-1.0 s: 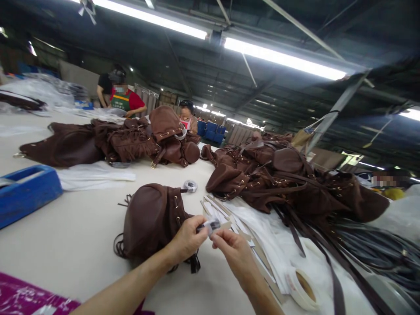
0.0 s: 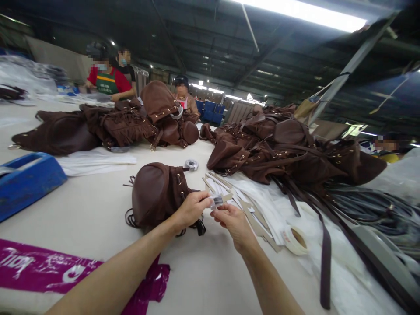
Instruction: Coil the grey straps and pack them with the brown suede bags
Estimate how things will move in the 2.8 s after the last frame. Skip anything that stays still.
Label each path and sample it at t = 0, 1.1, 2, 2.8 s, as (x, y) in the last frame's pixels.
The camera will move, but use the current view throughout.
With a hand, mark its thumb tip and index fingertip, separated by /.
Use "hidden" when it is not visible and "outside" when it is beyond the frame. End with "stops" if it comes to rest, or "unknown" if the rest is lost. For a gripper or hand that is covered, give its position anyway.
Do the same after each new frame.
coiled grey strap: (217, 202) (216, 202) (218, 209) (222, 210)
left hand: (213, 200)/(212, 208) (212, 199)/(216, 206) (213, 213)/(215, 209) (217, 217)/(219, 213)

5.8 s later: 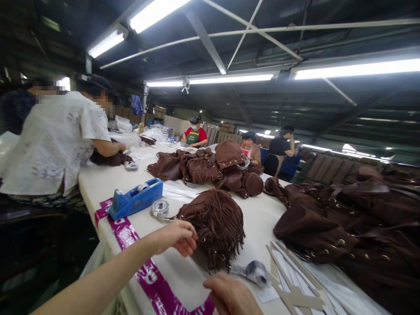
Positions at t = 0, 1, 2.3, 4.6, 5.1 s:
brown suede fringed bag: (212, 226) (211, 224) (213, 223) (193, 237) (196, 229)
left hand: (195, 235)/(198, 234) (191, 208)/(198, 209) (202, 249)/(196, 247) (192, 264)/(189, 262) (192, 254)/(188, 251)
right hand: (211, 286)/(199, 284) (223, 227)/(220, 229) (218, 249)/(208, 242) unknown

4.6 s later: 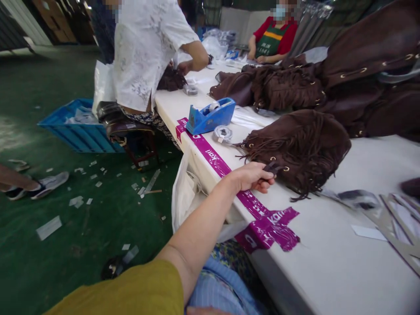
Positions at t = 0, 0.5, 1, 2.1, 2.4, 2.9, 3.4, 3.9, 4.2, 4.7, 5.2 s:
brown suede fringed bag: (301, 151) (299, 144) (304, 140) (296, 150) (298, 149) (295, 150) (298, 152) (297, 148) (293, 150) (301, 148) (296, 149)
white wrapping paper piece: hidden hidden (273, 183) (267, 182) (270, 180) (264, 180) (253, 180) (263, 183) stops
left hand: (273, 178)/(272, 176) (281, 169)/(276, 166) (286, 157)/(284, 158) (264, 175)/(259, 186) (262, 171)/(257, 177) (261, 173)/(258, 164) (259, 174)/(259, 170) (277, 176)/(267, 175) (272, 176)/(263, 171) (280, 173)/(268, 174) (279, 176)/(264, 175)

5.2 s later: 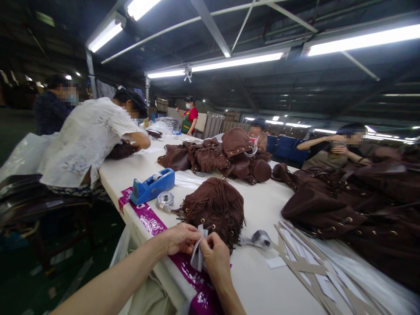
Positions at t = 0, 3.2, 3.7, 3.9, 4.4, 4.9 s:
white wrapping paper piece: (199, 248) hidden hidden hidden (211, 243) (209, 246)

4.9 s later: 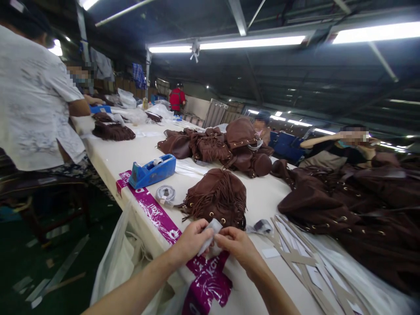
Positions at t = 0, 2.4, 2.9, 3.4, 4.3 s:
brown suede fringed bag: (215, 198) (148, 119) stops
brown suede bag with eyelets: (241, 134) (241, 134) (244, 134) (216, 187) (221, 190)
long grey strap: (257, 144) (257, 144) (257, 141) (248, 171) (261, 192)
left hand: (216, 231)/(212, 234) (217, 166)/(217, 166) (226, 193)/(228, 193) (211, 180)/(215, 182) (216, 185)/(227, 175)

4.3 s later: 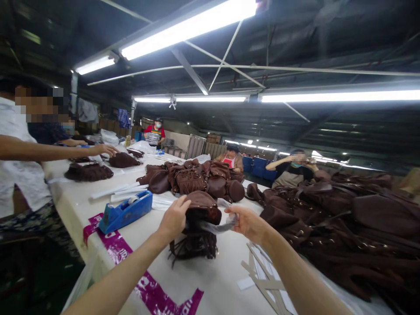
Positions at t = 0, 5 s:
brown suede bag with eyelets: (197, 223) (224, 229)
long grey strap: (223, 219) outside

